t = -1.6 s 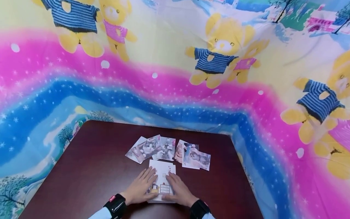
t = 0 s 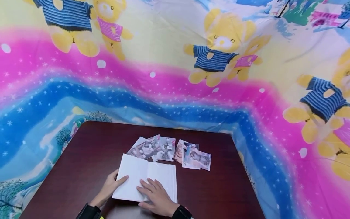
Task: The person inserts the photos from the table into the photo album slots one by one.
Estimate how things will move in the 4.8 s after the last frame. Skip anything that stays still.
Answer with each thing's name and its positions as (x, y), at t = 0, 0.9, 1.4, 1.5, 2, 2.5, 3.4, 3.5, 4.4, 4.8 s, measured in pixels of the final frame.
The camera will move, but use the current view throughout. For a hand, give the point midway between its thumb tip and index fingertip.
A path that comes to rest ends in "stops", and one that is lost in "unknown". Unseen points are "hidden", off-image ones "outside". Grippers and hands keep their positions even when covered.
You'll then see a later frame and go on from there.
close-up gray kitten photo: (147, 148) (147, 148) (147, 148) (147, 148) (147, 148) (147, 149) (142, 147) (141, 143) (152, 168) (154, 171)
left hand: (127, 173) (128, 181) (129, 181) (128, 177) (135, 154) (139, 154) (134, 143) (133, 142) (144, 172) (147, 169)
right hand: (138, 196) (149, 196) (149, 196) (149, 196) (151, 196) (155, 194) (161, 189) (161, 187) (158, 175) (163, 169)

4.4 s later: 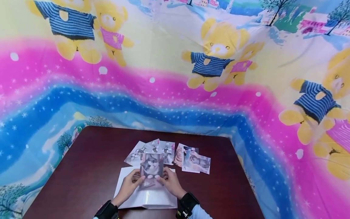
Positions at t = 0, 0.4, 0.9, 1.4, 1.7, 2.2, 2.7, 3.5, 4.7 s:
close-up gray kitten photo: (151, 170) (154, 174) (166, 153) (162, 151) (162, 150) (163, 154) (163, 157) (162, 154) (160, 158)
left hand: (144, 175) (147, 172) (155, 180) stops
right hand: (158, 177) (162, 172) (175, 153) (171, 148) (171, 148) (172, 154) (171, 156) (171, 148) (167, 152)

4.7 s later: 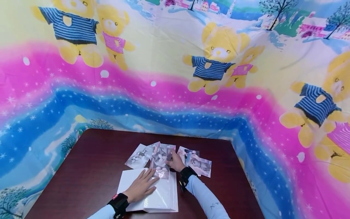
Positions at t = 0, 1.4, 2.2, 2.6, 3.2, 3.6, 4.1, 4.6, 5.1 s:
close-up gray kitten photo: (161, 161) (158, 177) (158, 188) (150, 185) hidden hidden hidden hidden hidden
left hand: (157, 183) (151, 199) (151, 199) (146, 181) (128, 173) (126, 180) (127, 178) (130, 165) (131, 162)
right hand: (168, 155) (165, 163) (163, 171) (154, 172) (137, 194) (137, 199) (150, 190) (163, 190) (163, 191)

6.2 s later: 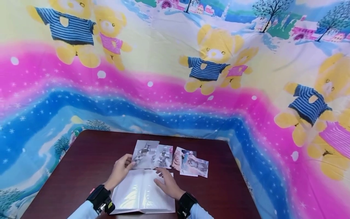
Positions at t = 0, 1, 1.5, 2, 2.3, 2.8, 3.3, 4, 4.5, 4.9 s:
pale gray cat photo: (145, 155) (155, 174) (162, 159) (161, 154) (160, 153) (159, 157) (160, 160) (159, 159) stops
left hand: (134, 161) (143, 175) (150, 184) stops
right hand: (155, 175) (162, 169) (171, 157) (169, 153) (168, 150) (168, 154) (169, 159) (168, 156) (168, 152) (164, 151)

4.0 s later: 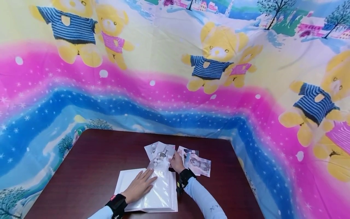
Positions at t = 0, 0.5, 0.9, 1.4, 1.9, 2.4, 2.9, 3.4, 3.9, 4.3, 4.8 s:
pale gray cat photo: (161, 159) (160, 158) (159, 160) (158, 167) (158, 175) (157, 183) (157, 185) (156, 187) (153, 185) (143, 180) hidden
left hand: (155, 182) (154, 183) (154, 183) (151, 184) (152, 184) (152, 184) (152, 184) (152, 184) (149, 172) (141, 164) (132, 165)
right hand: (170, 155) (171, 151) (166, 151) (162, 155) (160, 162) (159, 170) (159, 171) (159, 171) (160, 166) (147, 173) (137, 184)

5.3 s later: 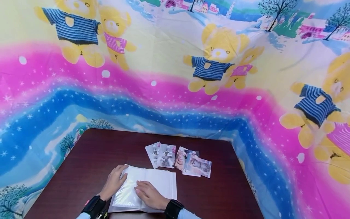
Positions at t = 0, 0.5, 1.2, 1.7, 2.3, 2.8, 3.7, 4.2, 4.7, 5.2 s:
cat photo with pink corner: (166, 156) (166, 156) (166, 156) (166, 156) (166, 156) (166, 154) (159, 159) (158, 159) (159, 167) (158, 169)
left hand: (127, 170) (126, 175) (129, 176) (148, 185) (153, 189) (153, 175) (149, 162) (147, 165) (147, 172) (147, 175)
right hand: (136, 190) (147, 186) (161, 181) (173, 169) (164, 165) (165, 164) (157, 167) (167, 160) stops

